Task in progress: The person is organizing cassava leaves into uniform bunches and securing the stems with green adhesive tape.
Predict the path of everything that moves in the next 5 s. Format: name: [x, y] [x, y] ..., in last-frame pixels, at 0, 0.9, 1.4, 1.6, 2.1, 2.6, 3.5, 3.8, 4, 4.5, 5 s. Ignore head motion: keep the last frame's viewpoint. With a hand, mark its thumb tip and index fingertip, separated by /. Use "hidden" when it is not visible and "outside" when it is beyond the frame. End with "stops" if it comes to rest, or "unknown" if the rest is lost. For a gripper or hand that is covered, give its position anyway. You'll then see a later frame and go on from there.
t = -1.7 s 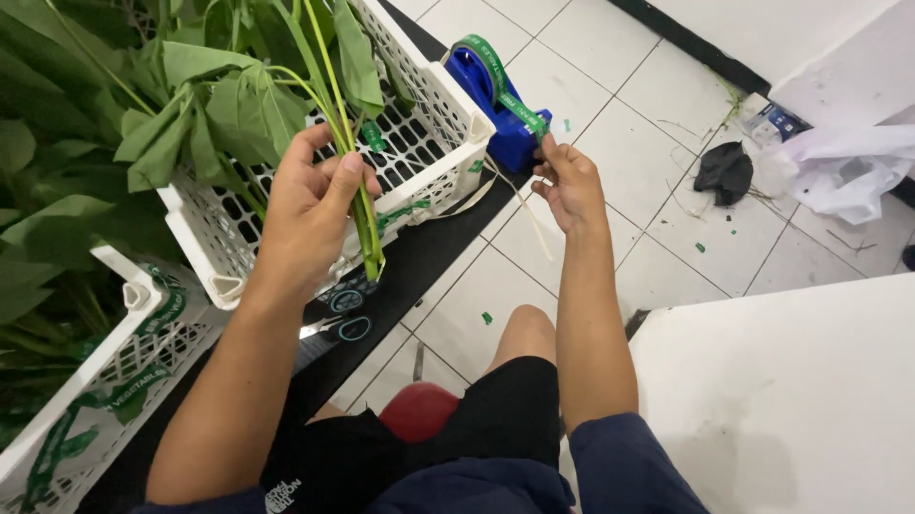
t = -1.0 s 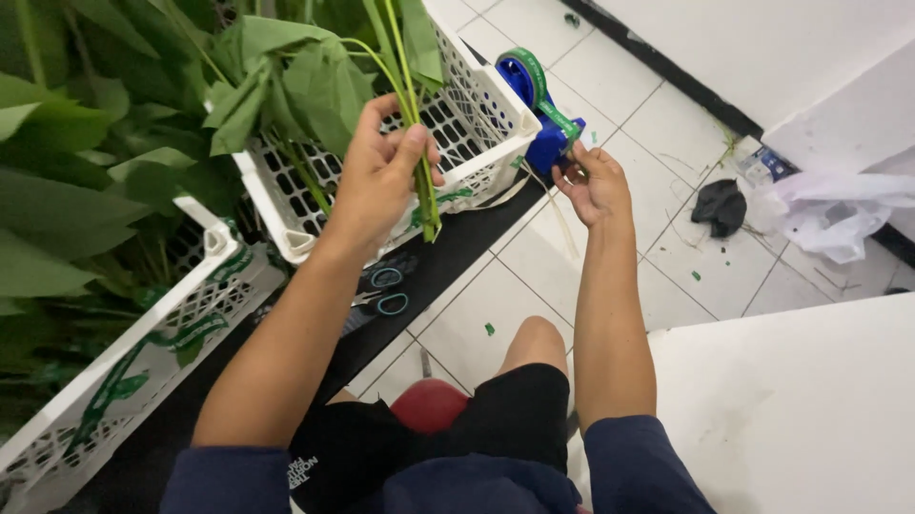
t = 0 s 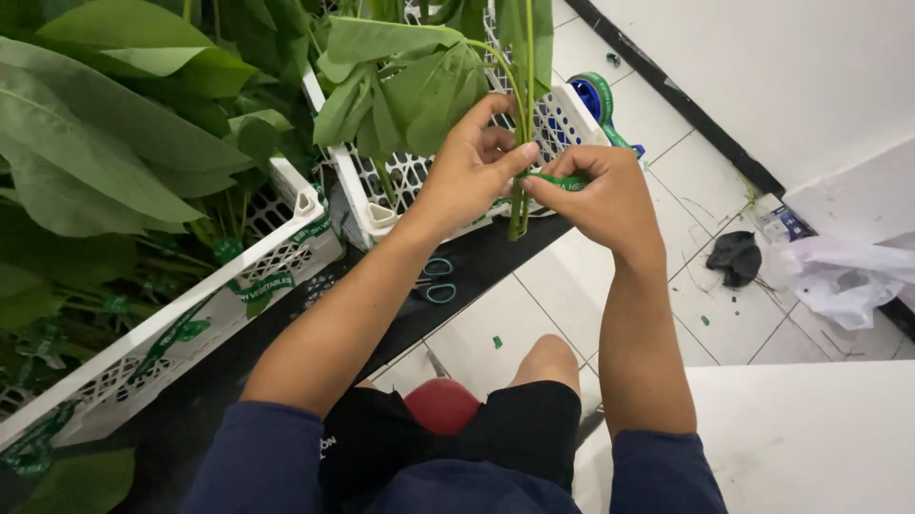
bunch of cassava leaves: [508, 79] [505, 85] [457, 71] [447, 69] [434, 56] [439, 56] [432, 49] [435, 51] [438, 51] [444, 61] [397, 75]
bunch of cassava leaves: [375, 160] hidden hidden hidden [570, 83] outside hidden hidden hidden hidden hidden
left hand: [536, 147]/[525, 118] [537, 149]/[524, 116] [523, 131]/[501, 87] [515, 120]/[469, 100] [500, 98]/[468, 75] [504, 98]/[476, 72] [499, 99]/[472, 54] [497, 108]/[476, 53] [489, 114]/[474, 50] [486, 166]/[500, 125] [464, 185]/[472, 69]
right hand: [526, 182]/[555, 202] [524, 200]/[537, 172] [506, 190]/[522, 154] [505, 159]/[495, 152] [493, 164]/[477, 171] [499, 149]/[526, 121] [521, 122]/[529, 112] [520, 125]/[512, 119] [508, 136]/[502, 134] [504, 199]/[491, 190] [493, 191]/[457, 192]

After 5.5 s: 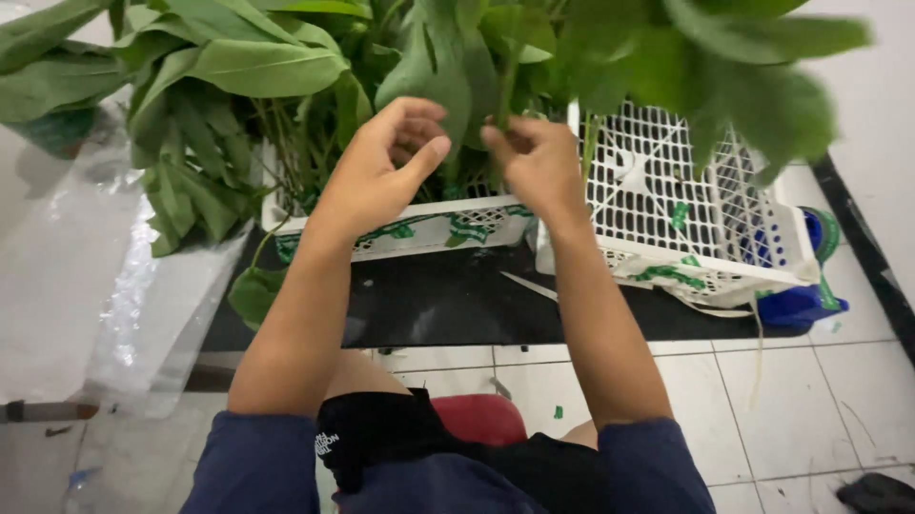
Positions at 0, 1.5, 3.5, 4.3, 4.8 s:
bunch of cassava leaves: [550, 36] [442, 68] stops
left hand: [446, 147]/[444, 116] [452, 178]/[451, 156] unknown
right hand: [478, 126]/[490, 142] [578, 129]/[600, 119] [622, 102]/[636, 103] [647, 144]/[644, 142] outside

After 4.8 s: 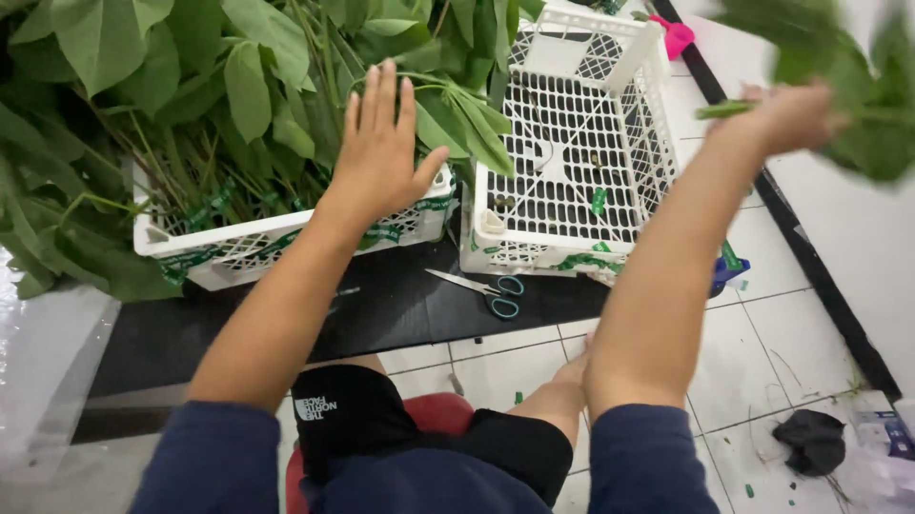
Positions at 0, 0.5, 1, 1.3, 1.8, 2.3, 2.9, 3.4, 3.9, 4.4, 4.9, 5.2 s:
left hand: [448, 148]/[408, 80] [442, 153]/[408, 95] [438, 155]/[409, 101] [441, 151]/[411, 96] [558, 274]/[562, 261] [635, 287]/[638, 279] [627, 323]/[634, 332] [638, 315]/[636, 332] [638, 315]/[635, 330] [642, 303]/[639, 318] [633, 288]/[628, 309] [630, 287]/[630, 308]
right hand: [804, 108]/[827, 89] [471, 129]/[469, 45] [515, 132]/[530, 63] [808, 182]/[851, 174] [778, 284]/[869, 260] [600, 316]/[673, 276] [786, 242]/[752, 259] [782, 231]/[740, 259] [792, 240]/[768, 273] [780, 286]/[752, 307] [755, 285]/[729, 302] [745, 310]/[730, 325]

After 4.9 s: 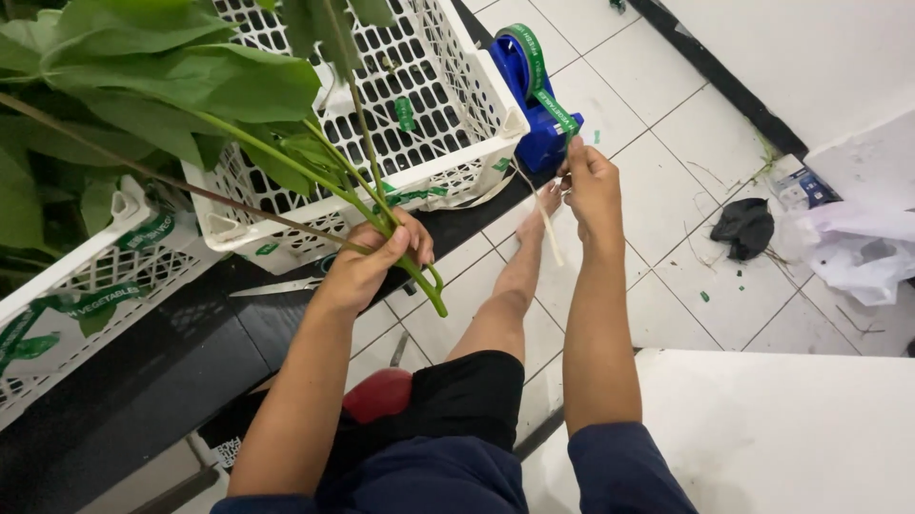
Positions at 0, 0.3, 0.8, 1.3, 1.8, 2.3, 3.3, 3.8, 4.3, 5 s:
left hand: [405, 225]/[420, 247] [398, 227]/[419, 246] [283, 248]/[401, 217] [368, 275]/[390, 252] [387, 304]/[391, 278] [371, 301]/[386, 283] [370, 297]/[382, 279] [382, 293]/[371, 262] [382, 319]/[333, 266] [350, 326]/[337, 271]
right hand: [576, 138]/[561, 167] [578, 169]/[571, 192] [394, 294]/[410, 301] [371, 286]/[399, 299] [379, 301]/[424, 295] [434, 257]/[428, 233] [420, 271]/[421, 262] [400, 275]/[397, 276] [385, 282]/[387, 282] [379, 292]/[376, 280]

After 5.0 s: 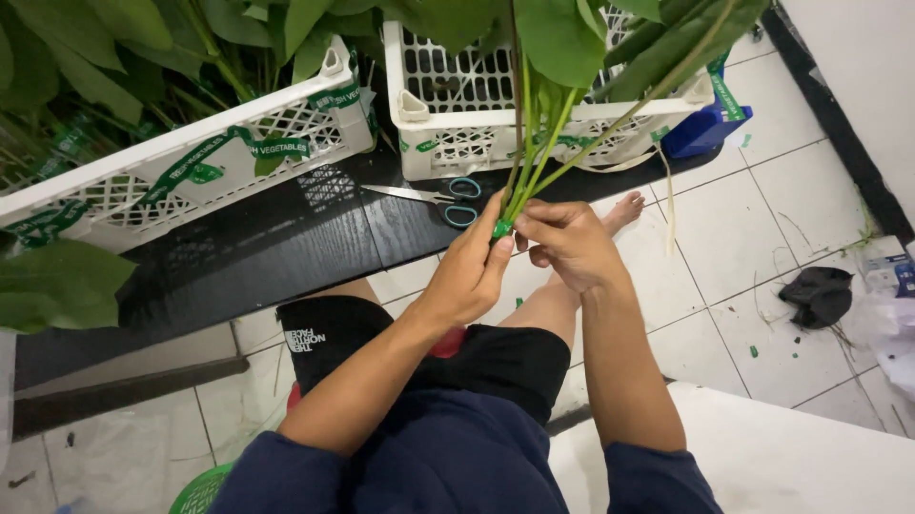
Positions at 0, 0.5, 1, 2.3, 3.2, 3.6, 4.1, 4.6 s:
left hand: [507, 238]/[507, 183] [467, 173]/[507, 230] [504, 162]/[537, 129] [469, 168]/[486, 204] [459, 152]/[467, 198] [440, 86]/[482, 155] [427, 58]/[438, 122] [333, 103]/[349, 157]
right hand: [513, 224]/[512, 213] [710, 136]/[706, 149] [725, 81]/[719, 115] [733, 130]/[715, 150] [720, 148]/[713, 165] [601, 147]/[596, 173] [480, 81]/[487, 116] [367, 104]/[386, 140]

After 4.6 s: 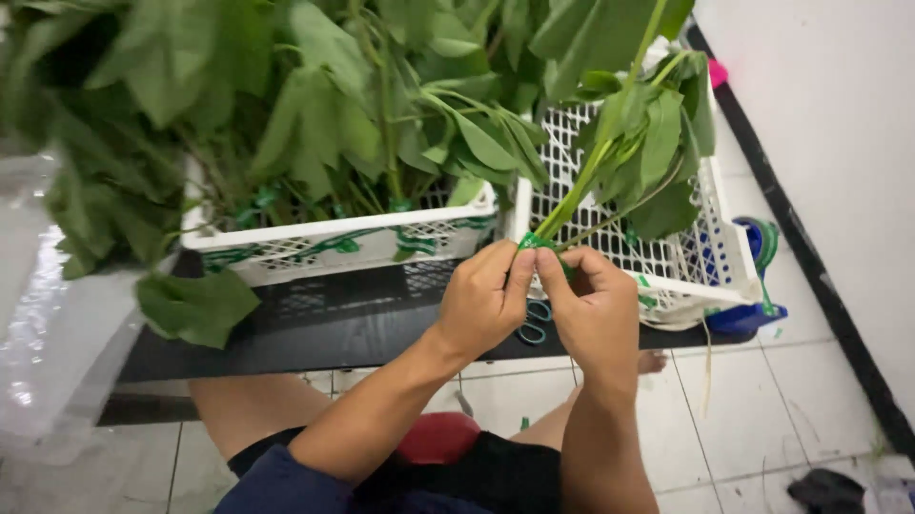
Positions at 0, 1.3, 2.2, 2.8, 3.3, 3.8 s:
left hand: [530, 251]/[518, 285] [497, 128]/[501, 189] [516, 92]/[507, 141] [427, 298]/[442, 325] [391, 214]/[383, 205] [415, 229]/[393, 210]
right hand: [543, 253]/[545, 279] [536, 175]/[546, 132] [526, 79]/[516, 65] [375, 79]/[382, 72] [476, 152]/[488, 138] [611, 191]/[604, 209]

